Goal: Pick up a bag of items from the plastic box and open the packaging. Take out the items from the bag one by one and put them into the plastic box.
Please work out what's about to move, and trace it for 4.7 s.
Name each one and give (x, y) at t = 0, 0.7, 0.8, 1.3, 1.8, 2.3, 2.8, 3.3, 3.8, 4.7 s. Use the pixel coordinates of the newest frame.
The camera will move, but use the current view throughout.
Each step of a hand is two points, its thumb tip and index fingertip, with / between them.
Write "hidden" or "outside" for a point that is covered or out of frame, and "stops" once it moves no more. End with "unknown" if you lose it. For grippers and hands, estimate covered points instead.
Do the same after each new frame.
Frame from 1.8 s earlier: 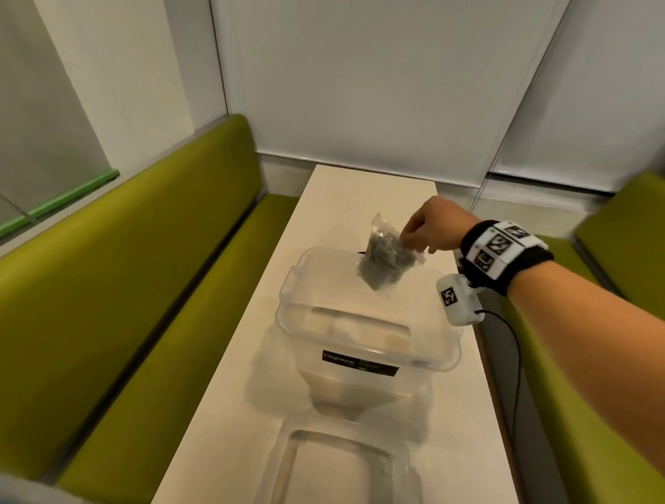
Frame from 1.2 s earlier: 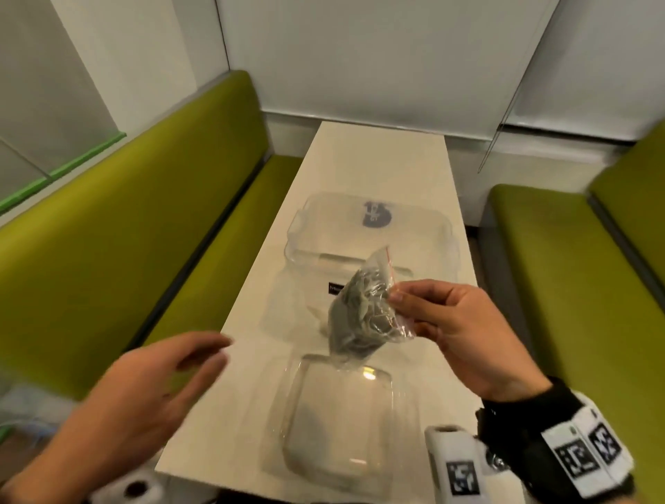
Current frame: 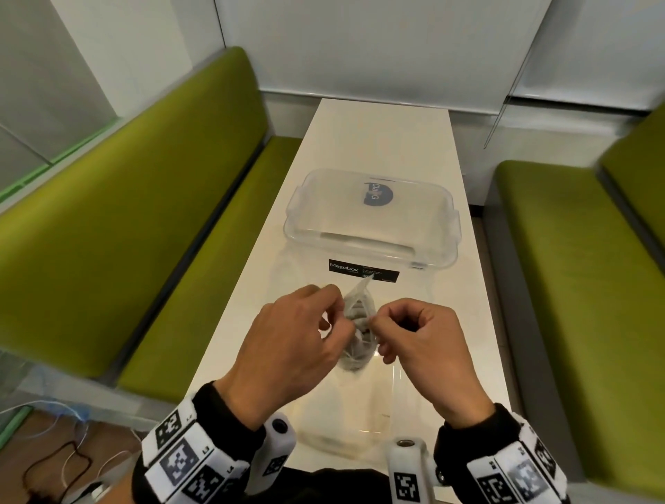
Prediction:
clear plastic bag of tea bags: (359, 330) (386, 315) (389, 316) (397, 331) (399, 337) (400, 343) (412, 341) (413, 346) (474, 348) (478, 394)
bunch of grey-white tea bags: hidden hidden hidden hidden hidden hidden (369, 331) (369, 313) (355, 303) (372, 323)
left hand: (349, 314)/(337, 320) (340, 290)/(342, 303) (339, 294)/(340, 306) (369, 355)/(385, 310) (370, 361)/(389, 321) (371, 373)/(391, 327) (369, 354)/(381, 328) (357, 331)/(362, 303) (343, 319)/(346, 288) (359, 340)/(363, 309)
right hand: (372, 322)/(375, 333) (354, 357)/(386, 281) (364, 355)/(389, 288) (380, 369)/(399, 300) (386, 381)/(396, 305) (390, 379)/(396, 307) (395, 377)/(405, 305) (394, 379)/(407, 315) (450, 368)/(477, 335) (451, 317)/(469, 286)

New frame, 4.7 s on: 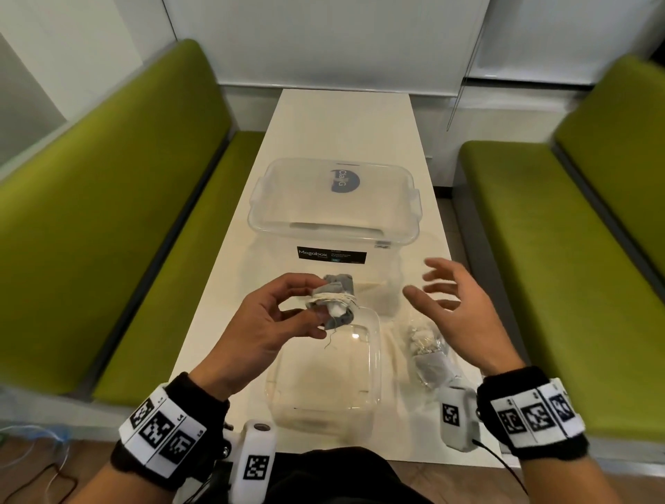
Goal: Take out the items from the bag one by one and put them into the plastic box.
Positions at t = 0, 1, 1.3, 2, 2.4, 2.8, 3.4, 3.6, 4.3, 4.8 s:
bunch of grey-white tea bags: (334, 300) (367, 315) (373, 318) (364, 323) (379, 330) (389, 328) (397, 327) (396, 331) (418, 355) (421, 358)
small grey tea bag: hidden hidden hidden (339, 311) (343, 314) (356, 305) (360, 310) (363, 313) (356, 329) (362, 326)
left hand: (321, 317)/(324, 288) (367, 326)/(356, 298) (362, 312)/(357, 300) (328, 294)/(328, 296) (335, 299)/(340, 299) (349, 293)/(350, 292) (355, 297)/(361, 296) (362, 302)/(366, 301) (354, 317)/(356, 319) (357, 314)/(361, 311)
right hand: (408, 287)/(426, 257) (373, 279)/(348, 294) (362, 305)/(350, 299) (338, 326)/(351, 307) (363, 303)/(367, 303) (360, 322)/(360, 302) (365, 324)/(368, 312) (369, 319)/(369, 316) (393, 346)/(394, 344) (397, 346)/(399, 344)

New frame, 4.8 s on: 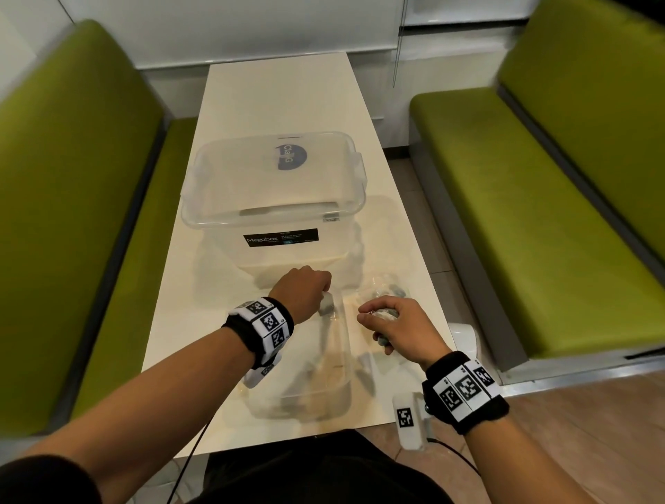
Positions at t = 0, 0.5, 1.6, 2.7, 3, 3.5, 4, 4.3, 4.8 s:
bunch of grey-white tea bags: (383, 322) (380, 319) (380, 314) (366, 304) (366, 300) (363, 299) (365, 302) (365, 303) (384, 308)
small grey tea bag: hidden hidden hidden (336, 295) (322, 297) (321, 299) (324, 293) (316, 292) (316, 310)
left hand: (318, 291)/(323, 287) (316, 289)/(321, 294) (322, 281)/(312, 274) (339, 286)/(335, 284) (324, 279)/(323, 274) (326, 280)/(321, 278) (322, 273)/(318, 269) (315, 272)/(314, 270) (314, 296)/(314, 297)
right hand: (358, 316)/(360, 314) (356, 313)/(357, 311) (364, 312)/(362, 303) (339, 308)/(346, 291) (335, 301)/(343, 291) (331, 302)/(337, 293) (334, 302)/(332, 292) (338, 305)/(336, 293) (360, 302)/(362, 298)

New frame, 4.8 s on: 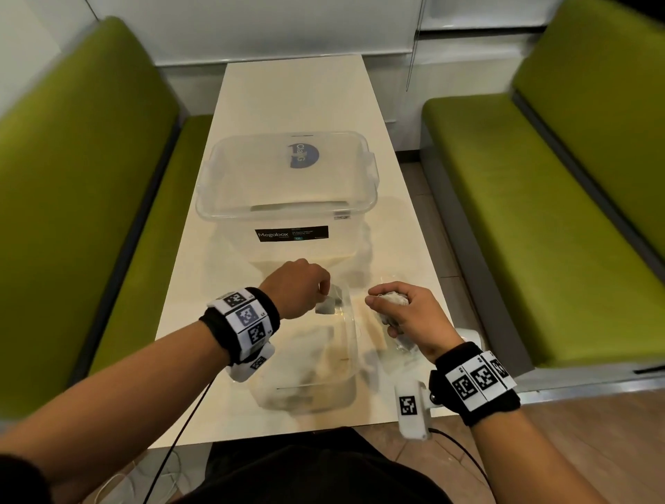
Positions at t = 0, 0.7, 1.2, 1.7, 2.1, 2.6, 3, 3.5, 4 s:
bunch of grey-white tea bags: (393, 307) (395, 307) (393, 312) (365, 301) (365, 300) (370, 303) (365, 304) (385, 316) (391, 321)
small grey tea bag: hidden hidden hidden hidden (348, 285) (331, 286) (329, 288) (323, 301) (339, 307)
left hand: (323, 293)/(323, 293) (329, 289)/(325, 287) (327, 280)/(322, 281) (359, 296)/(352, 285) (337, 279)/(328, 279) (319, 278)/(313, 274) (318, 276)/(324, 274) (317, 286)/(322, 287) (332, 296)/(335, 296)
right hand: (369, 300)/(371, 297) (369, 300)/(372, 298) (381, 278)/(376, 290) (358, 251)/(330, 277) (355, 266)/(340, 279) (336, 299)/(338, 295) (334, 297)/(337, 292) (363, 303)/(365, 308) (378, 319)/(372, 307)

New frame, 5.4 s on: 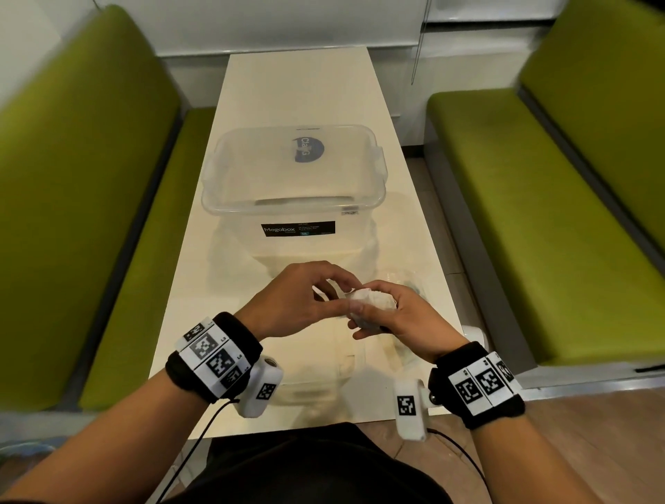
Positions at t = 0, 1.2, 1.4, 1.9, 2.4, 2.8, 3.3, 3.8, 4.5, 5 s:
bunch of grey-white tea bags: (373, 307) (391, 314) (391, 319) (384, 314) (396, 321) (398, 313) (400, 312) (400, 311) (369, 310) (361, 306)
small grey tea bag: hidden (346, 301) (343, 300) (343, 302) (327, 302) (343, 313) (345, 307) (341, 318) stops
left hand: (357, 303)/(359, 288) (333, 288)/(337, 288) (330, 287)/(332, 285) (336, 287)/(342, 281) (320, 288)/(325, 290) (340, 301)/(340, 300) (341, 297)/(337, 290) (342, 293)/(334, 287) (344, 309)/(346, 294) (342, 308)/(338, 306)
right hand: (353, 306)/(350, 297) (370, 299)/(359, 293) (366, 300)/(352, 290) (349, 304)/(348, 299) (376, 298)/(372, 302) (394, 317)/(379, 305) (397, 318)/(380, 305) (398, 320)/(381, 304) (357, 317)/(354, 290) (355, 292)/(345, 290)

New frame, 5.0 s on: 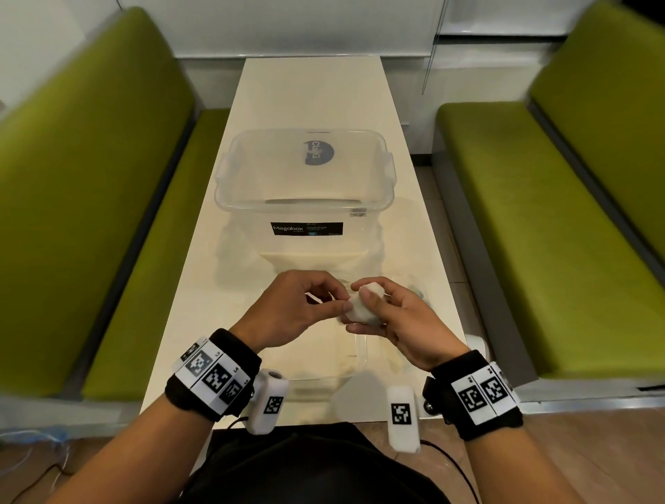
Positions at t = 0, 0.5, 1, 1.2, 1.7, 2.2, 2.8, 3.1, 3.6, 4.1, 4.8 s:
bunch of grey-white tea bags: (367, 304) (369, 307) (381, 300) (383, 300) (386, 313) (391, 307) (383, 322) (386, 310) (391, 310) (414, 318) (412, 318)
small grey tea bag: hidden (356, 304) (361, 305) (364, 302) (347, 286) (342, 293) (338, 294) (343, 294) (351, 292) (342, 316) (350, 315)
left hand: (348, 306)/(344, 304) (345, 299)/(341, 296) (347, 297)/(348, 294) (345, 293)/(345, 293) (326, 274)/(326, 273) (329, 281)/(336, 280) (326, 282)/(343, 279) (323, 291)/(344, 281) (335, 282)/(340, 276) (336, 300)/(343, 302) (340, 298)/(348, 302)
right hand: (362, 290)/(351, 289) (365, 287)/(354, 290) (368, 291)/(361, 292) (369, 285)/(358, 288) (370, 278)/(358, 284) (355, 300)/(359, 299) (365, 280)/(343, 295) (352, 309)/(358, 292) (357, 297)/(359, 296) (396, 289)/(391, 294) (408, 316)/(396, 300)

